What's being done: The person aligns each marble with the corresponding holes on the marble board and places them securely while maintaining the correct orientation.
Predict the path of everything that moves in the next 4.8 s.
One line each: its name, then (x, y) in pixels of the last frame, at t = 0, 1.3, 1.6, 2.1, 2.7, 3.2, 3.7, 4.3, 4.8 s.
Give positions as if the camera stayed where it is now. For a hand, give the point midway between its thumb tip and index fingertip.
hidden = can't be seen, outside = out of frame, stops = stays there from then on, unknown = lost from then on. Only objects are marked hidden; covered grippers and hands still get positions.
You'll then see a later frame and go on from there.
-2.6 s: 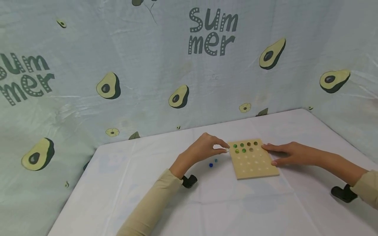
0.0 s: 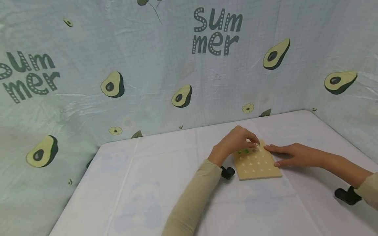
dark blue marble: (213, 165) (213, 165) (213, 165) (213, 165) (214, 164) (214, 164) (214, 160) (215, 158) (218, 156)
left hand: (256, 146) (259, 148) (250, 143) (213, 154) (211, 164) (211, 165) (211, 161) (213, 159) (215, 157)

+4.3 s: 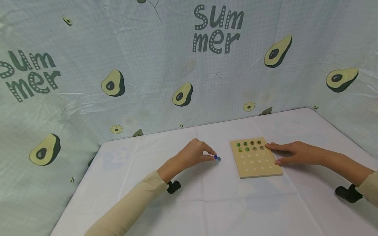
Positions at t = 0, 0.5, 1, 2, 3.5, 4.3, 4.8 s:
dark blue marble: (216, 157) (218, 156) (224, 154) (232, 153) (240, 151) (241, 153) (242, 154)
left hand: (213, 158) (215, 156) (221, 155) (229, 154) (237, 152) (239, 154) (239, 156)

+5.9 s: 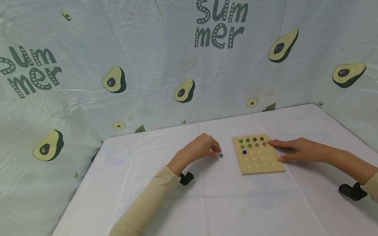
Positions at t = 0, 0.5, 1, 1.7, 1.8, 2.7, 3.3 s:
light blue-green marble: (221, 155) (221, 157) (222, 156) (223, 151) (225, 151) (249, 148) (252, 148)
left hand: (217, 156) (218, 158) (218, 158) (220, 153) (222, 152) (245, 150) (249, 149)

